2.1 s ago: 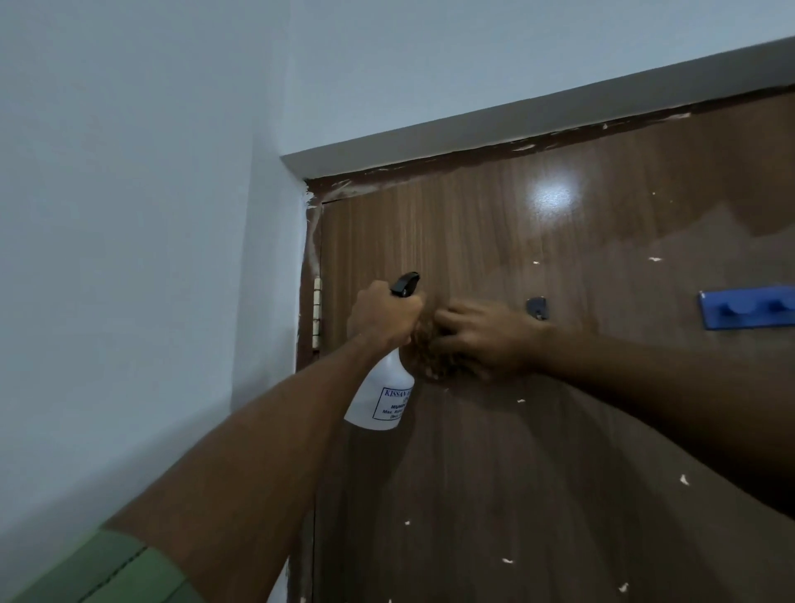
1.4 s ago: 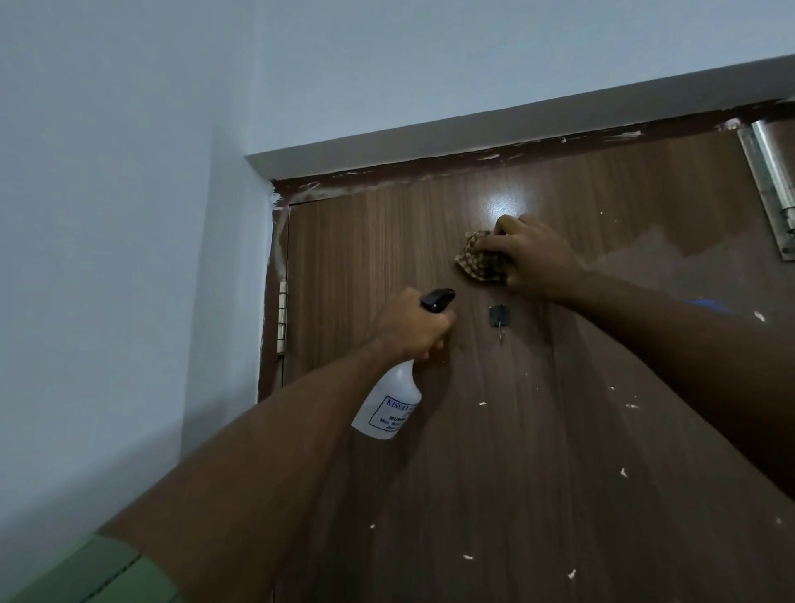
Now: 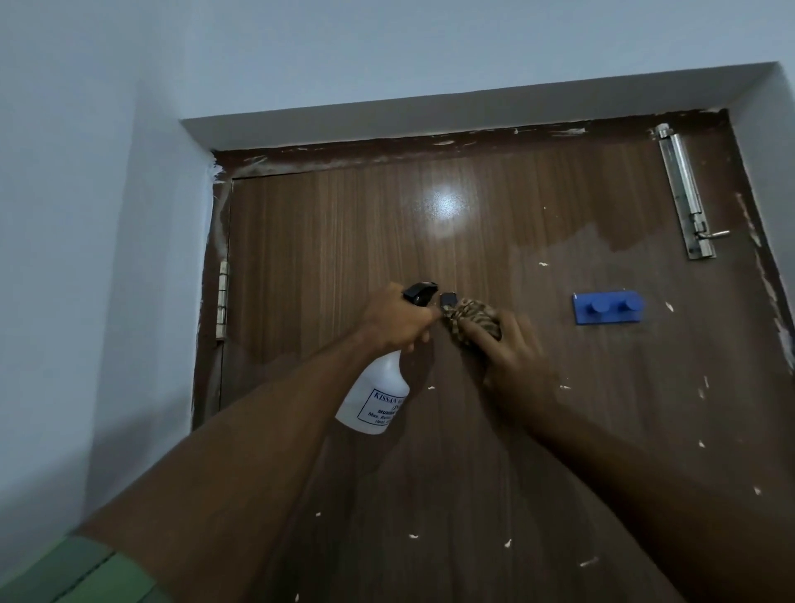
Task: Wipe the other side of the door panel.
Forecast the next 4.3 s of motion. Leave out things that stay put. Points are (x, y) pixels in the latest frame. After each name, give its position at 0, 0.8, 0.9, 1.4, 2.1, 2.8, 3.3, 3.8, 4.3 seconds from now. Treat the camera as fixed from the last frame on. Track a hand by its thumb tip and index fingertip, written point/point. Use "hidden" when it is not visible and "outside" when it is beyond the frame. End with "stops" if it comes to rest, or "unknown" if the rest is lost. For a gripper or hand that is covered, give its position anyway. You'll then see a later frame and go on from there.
white spray bottle with black nozzle: (381, 380) (386, 372) (394, 370) (439, 361) (478, 346) (519, 344) (565, 343) (629, 324) (662, 351)
brown checked cloth: (475, 321) (458, 284) (464, 279) (511, 298) (534, 280) (602, 232) (633, 270) (670, 272) (707, 285)
left hand: (434, 309)/(429, 324) (436, 285)/(436, 302) (445, 286)/(444, 303) (490, 280)/(486, 304) (524, 261)/(516, 277) (562, 263)/(555, 281) (626, 265)/(611, 285) (686, 242)/(681, 262) (713, 270)/(701, 283)
right hand: (473, 358)/(471, 323) (466, 310)/(450, 278) (469, 304)/(456, 272) (526, 316)/(509, 288) (548, 310)/(532, 281) (621, 255)/(593, 232) (645, 298)/(637, 262) (677, 290)/(674, 264) (728, 313)/(709, 280)

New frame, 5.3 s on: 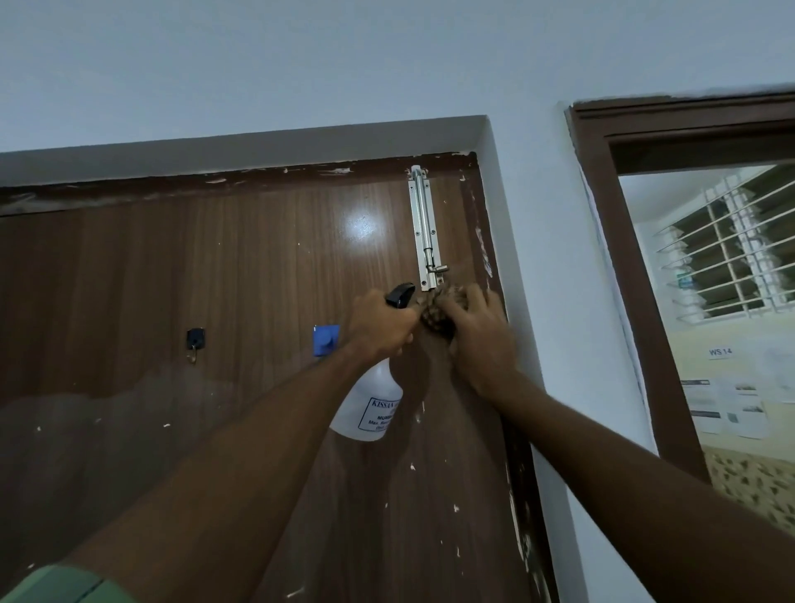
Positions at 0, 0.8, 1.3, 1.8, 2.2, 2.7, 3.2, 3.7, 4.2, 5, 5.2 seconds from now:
white spray bottle with black nozzle: (373, 389) (332, 456) (309, 430) (233, 444) (191, 432) (218, 429) (255, 415) (335, 418) (367, 449) (360, 482) (349, 485)
brown checked cloth: (441, 310) (395, 299) (366, 307) (342, 311) (307, 321) (299, 331) (342, 376) (403, 372) (443, 346) (437, 389) (436, 363)
left hand: (416, 303)/(411, 322) (377, 367)/(364, 380) (343, 337)/(343, 354) (280, 353)/(273, 373) (248, 338)/(243, 364) (268, 332)/(262, 360) (296, 331)/(291, 350) (378, 334)/(375, 356) (422, 367)/(418, 383) (406, 389)/(397, 404) (388, 392)/(383, 410)
right hand: (453, 339)/(441, 304) (408, 314)/(403, 282) (380, 340)/(370, 304) (357, 324)/(338, 297) (322, 332)/(299, 321) (312, 353)/(304, 351) (357, 384)/(342, 369) (423, 383)/(405, 372) (459, 363)/(439, 330) (469, 399)/(444, 371) (451, 393)/(443, 356)

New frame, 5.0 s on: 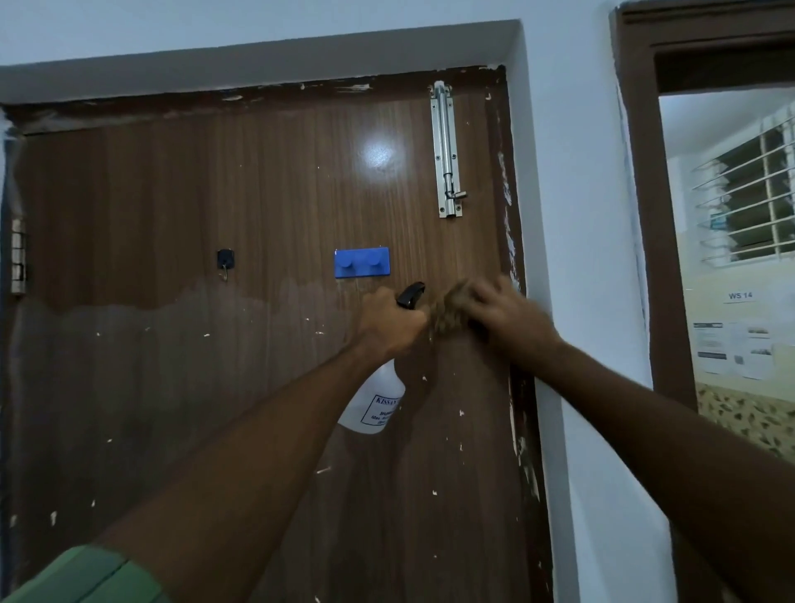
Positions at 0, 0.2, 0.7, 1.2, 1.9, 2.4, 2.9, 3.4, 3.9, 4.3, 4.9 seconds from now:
white spray bottle with black nozzle: (378, 385) (368, 388) (334, 394) (265, 389) (203, 413) (181, 413) (151, 412) (130, 400) (107, 406) (51, 428) (75, 450)
brown checked cloth: (450, 311) (450, 288) (397, 327) (324, 303) (281, 262) (272, 293) (254, 291) (212, 267) (183, 326) (155, 350) (181, 331)
left hand: (420, 309)/(412, 322) (404, 311)/(399, 326) (372, 312)/(366, 328) (299, 306)/(295, 325) (257, 336)/(236, 347) (227, 333)/(222, 351) (200, 336)/(194, 353) (183, 325)/(172, 340) (157, 325)/(150, 338) (112, 343)/(104, 361) (128, 369)/(125, 383)
right hand: (479, 321)/(458, 295) (463, 315)/(457, 281) (403, 345)/(393, 321) (339, 312)/(332, 290) (300, 279)/(295, 251) (289, 305)/(278, 279) (263, 316)/(262, 287) (232, 281)/(223, 251) (195, 357)/(171, 326) (169, 375)/(149, 339) (199, 353)/(191, 320)

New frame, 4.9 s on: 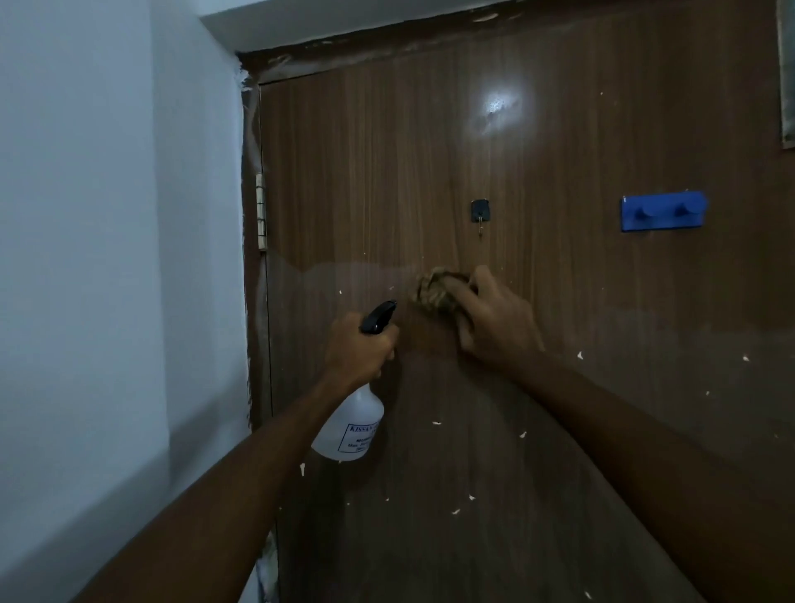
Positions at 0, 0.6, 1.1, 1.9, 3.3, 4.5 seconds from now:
white spray bottle with black nozzle: (355, 410) (320, 417) (289, 416) (261, 393) (256, 465) (252, 494)
brown checked cloth: (437, 291) (387, 266) (327, 312) (292, 308) (283, 315) (300, 356)
left hand: (390, 329)/(391, 344) (351, 326)/(342, 344) (311, 319)/(308, 343) (271, 301)/(275, 320) (285, 367)/(281, 383) (266, 393)/(272, 418)
right hand: (454, 316)/(450, 280) (408, 290)/(405, 267) (348, 334)/(327, 311) (309, 326)/(287, 302) (307, 332)/(284, 303) (302, 385)/(304, 350)

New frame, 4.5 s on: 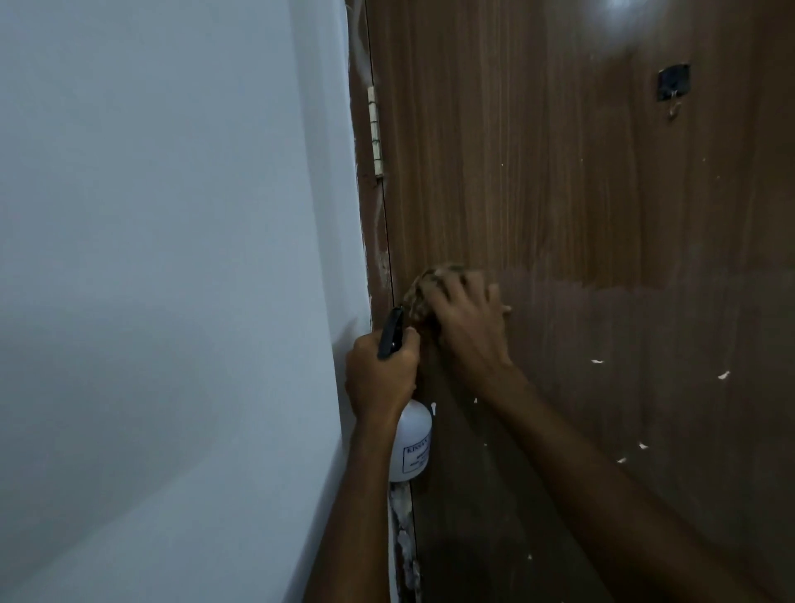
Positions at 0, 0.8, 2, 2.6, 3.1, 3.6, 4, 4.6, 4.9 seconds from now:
white spray bottle with black nozzle: (409, 428) (453, 418) (544, 412) (620, 420) (696, 410) (743, 399) outside outside outside
brown checked cloth: (431, 290) (489, 316) (611, 330) (686, 267) (781, 234) outside outside outside outside
left hand: (412, 325)/(415, 352) (460, 327)/(468, 345) (569, 314)/(558, 347) (654, 317)/(641, 348) (715, 306)/(724, 335) (768, 288)/(764, 320) outside outside outside
right hand: (434, 320)/(434, 283) (486, 336)/(482, 310) (618, 353)/(615, 325) (727, 303)/(703, 256) outside outside outside outside outside

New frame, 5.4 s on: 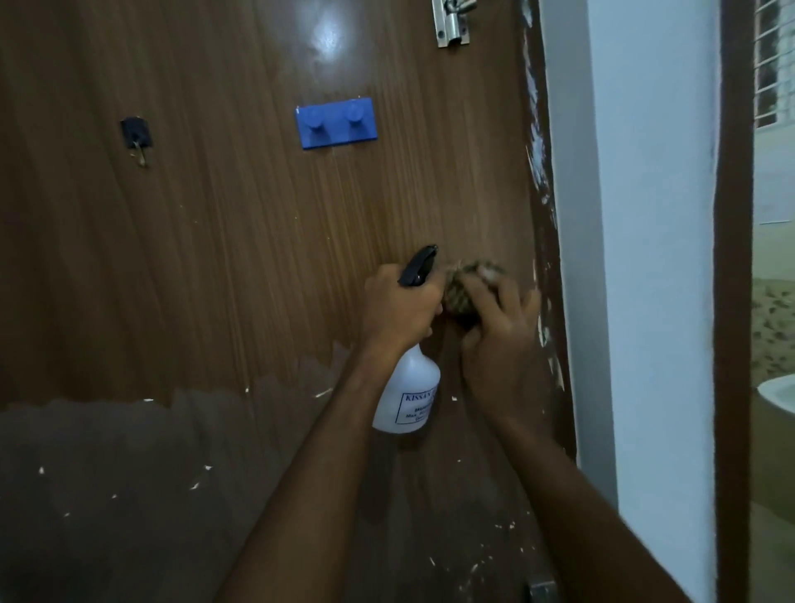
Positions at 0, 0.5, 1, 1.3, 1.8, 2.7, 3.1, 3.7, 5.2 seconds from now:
white spray bottle with black nozzle: (410, 375) (457, 353) (460, 375) (466, 439) (460, 481) (436, 452) (400, 473) (357, 487) (228, 530)
brown checked cloth: (470, 288) (518, 268) (515, 279) (514, 325) (508, 277) (467, 310) (447, 333) (405, 320) (304, 426)
left hand: (435, 272)/(438, 303) (484, 248)/(488, 277) (480, 271)/(484, 301) (484, 333)/(478, 362) (489, 387)/(473, 420) (448, 348)/(437, 378) (418, 356)/(405, 391) (367, 368)/(364, 402) (249, 413)/(247, 447)
right hand: (489, 324)/(465, 276) (532, 290)/(513, 256) (529, 295)/(513, 267) (533, 338)/(510, 315) (530, 308)/(517, 262) (479, 326)/(467, 297) (463, 353)/(448, 324) (417, 350)/(406, 319) (303, 450)/(289, 419)

